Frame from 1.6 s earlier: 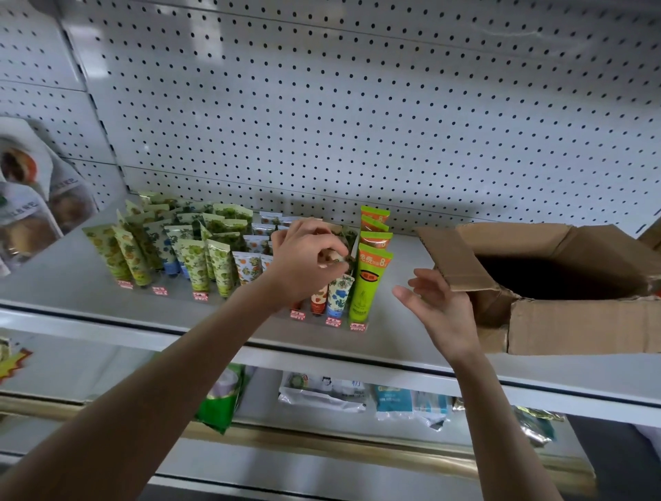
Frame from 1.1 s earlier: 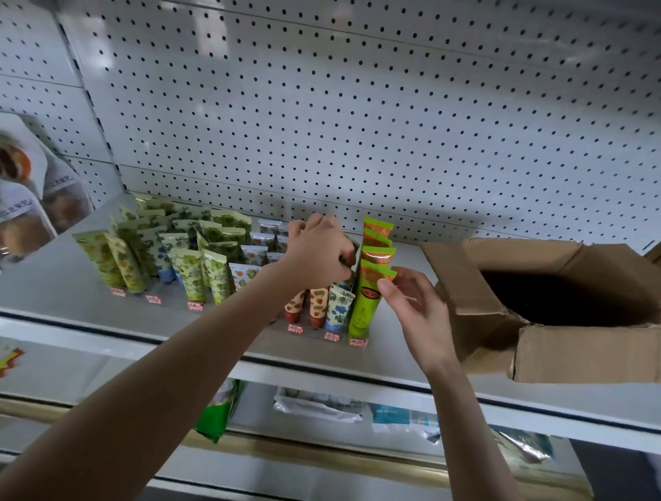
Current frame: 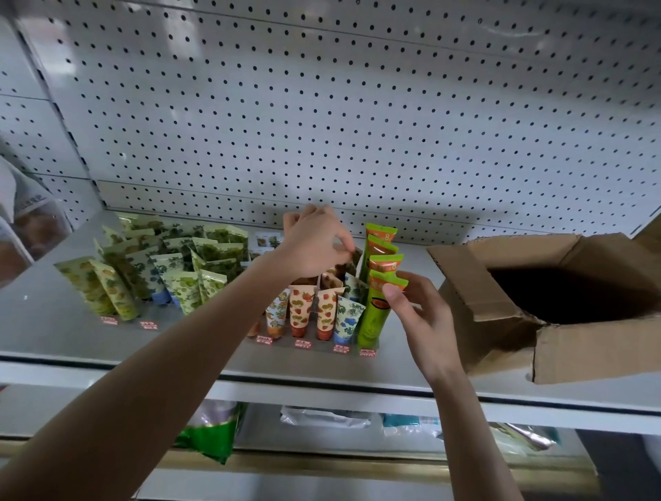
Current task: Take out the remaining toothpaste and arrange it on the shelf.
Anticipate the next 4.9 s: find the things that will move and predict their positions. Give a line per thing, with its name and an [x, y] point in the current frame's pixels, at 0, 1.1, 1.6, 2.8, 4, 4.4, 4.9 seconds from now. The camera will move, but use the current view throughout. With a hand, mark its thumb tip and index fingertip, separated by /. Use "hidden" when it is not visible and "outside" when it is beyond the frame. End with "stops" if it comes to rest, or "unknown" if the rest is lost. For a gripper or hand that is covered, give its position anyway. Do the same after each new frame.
left hand: [357, 248]/[358, 245] [355, 251]/[358, 254] [364, 255]/[361, 252] [363, 239]/[362, 239] [366, 244]/[361, 235] [377, 234]/[380, 223] [385, 233]/[379, 233]
right hand: [389, 286]/[389, 274] [387, 285]/[389, 271] [384, 284]/[385, 272] [394, 275]/[392, 262] [395, 271]/[390, 259] [402, 257]/[390, 256] [411, 255]/[393, 253]

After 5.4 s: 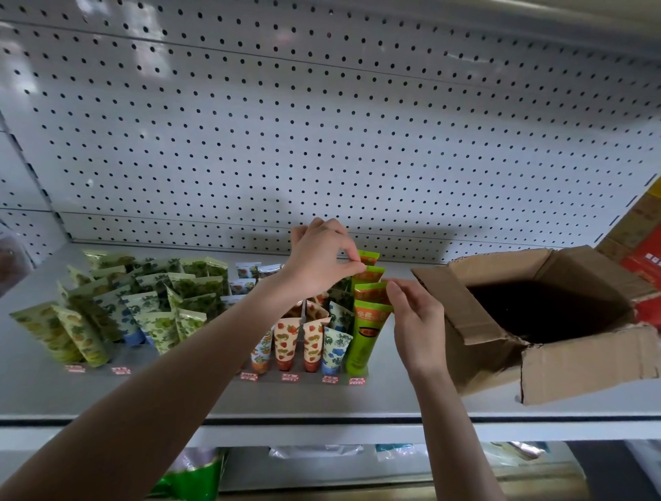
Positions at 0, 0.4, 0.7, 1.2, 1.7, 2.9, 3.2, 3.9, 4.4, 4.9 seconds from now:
left hand: [367, 260]/[360, 259] [371, 261]/[365, 260] [375, 281]/[372, 277] [374, 280]/[370, 279] [368, 259]/[362, 258] [365, 244]/[361, 245] [359, 245]/[356, 240] [329, 320]/[325, 312] [316, 321]/[313, 315] [314, 316]/[309, 317]
right hand: [392, 282]/[378, 282] [400, 284]/[383, 286] [381, 310]/[383, 298] [378, 314]/[374, 307] [388, 302]/[382, 296] [387, 299]/[385, 294] [389, 305]/[385, 296] [367, 350]/[373, 337] [343, 343]/[345, 326] [342, 337]/[342, 321]

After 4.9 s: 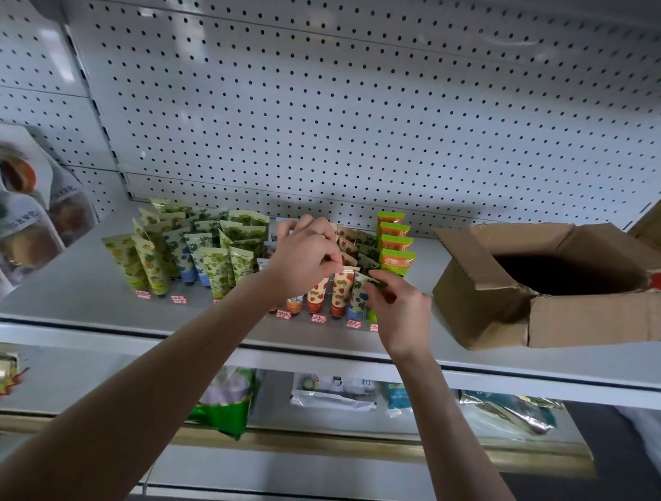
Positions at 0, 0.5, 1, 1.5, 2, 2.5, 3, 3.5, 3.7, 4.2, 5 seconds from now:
left hand: [345, 261]/[341, 262] [340, 260]/[339, 265] [347, 265]/[344, 262] [347, 255]/[344, 255] [358, 249]/[353, 246] [359, 250]/[353, 248] [372, 250]/[368, 246] [372, 249]/[367, 251] [374, 253]/[367, 251] [357, 252]/[356, 249] [358, 252]/[351, 247]

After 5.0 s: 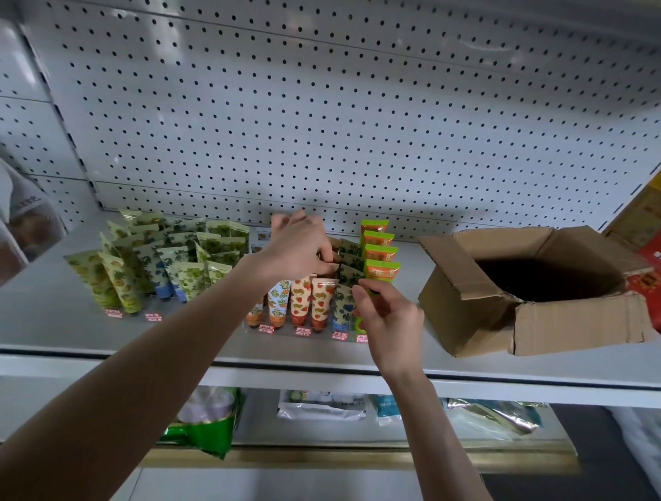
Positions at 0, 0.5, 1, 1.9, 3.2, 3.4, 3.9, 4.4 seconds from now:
left hand: [342, 262]/[334, 256] [343, 258]/[336, 259] [345, 256]/[339, 257] [340, 245]/[333, 245] [332, 256]/[332, 256] [336, 257]/[333, 255] [342, 233]/[338, 233] [270, 246]/[271, 238]
right hand: [357, 286]/[357, 279] [358, 284]/[357, 279] [358, 283]/[358, 279] [358, 278]/[357, 275] [355, 282]/[354, 276] [355, 282]/[355, 278] [358, 282]/[357, 277] [330, 290]/[327, 284]

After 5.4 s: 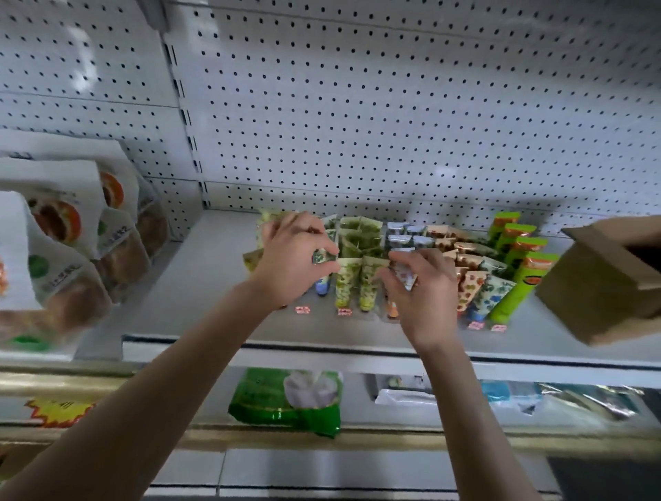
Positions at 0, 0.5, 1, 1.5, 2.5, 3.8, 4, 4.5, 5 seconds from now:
left hand: [341, 258]/[337, 246] [361, 240]/[361, 230] [363, 238]/[355, 235] [360, 241]/[354, 237] [359, 244]/[352, 240] [357, 227]/[352, 221] [356, 228]/[351, 225] stops
right hand: [383, 265]/[389, 255] [374, 243]/[376, 237] [370, 244]/[372, 245] [369, 244]/[373, 245] [372, 243]/[371, 244] [367, 231]/[370, 227] stops

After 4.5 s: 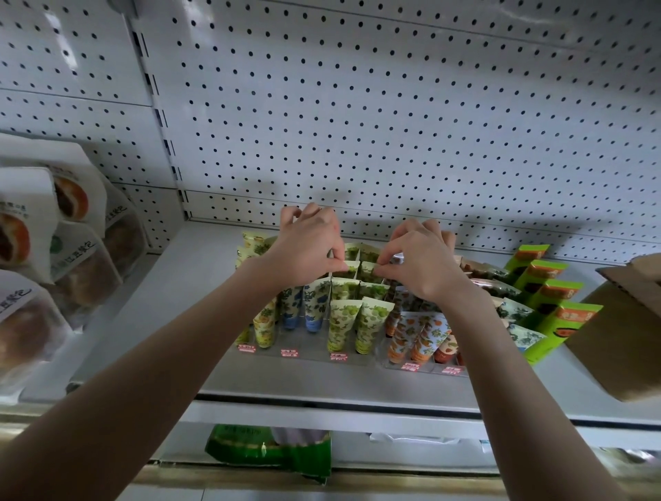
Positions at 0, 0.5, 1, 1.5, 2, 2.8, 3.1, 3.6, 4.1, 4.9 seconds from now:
left hand: [355, 261]/[346, 257] [354, 261]/[346, 255] [352, 241]/[349, 236] [353, 241]/[348, 240] [352, 241]/[345, 242] [316, 227]/[311, 226] [299, 232]/[295, 231] [305, 231]/[300, 233] stops
right hand: [370, 263]/[374, 261] [365, 262]/[371, 261] [368, 244]/[372, 240] [364, 244]/[369, 245] [366, 244]/[368, 245] [344, 231]/[347, 227] [313, 237]/[315, 227] [310, 239]/[318, 239] [311, 241]/[319, 240] [313, 235]/[321, 231]

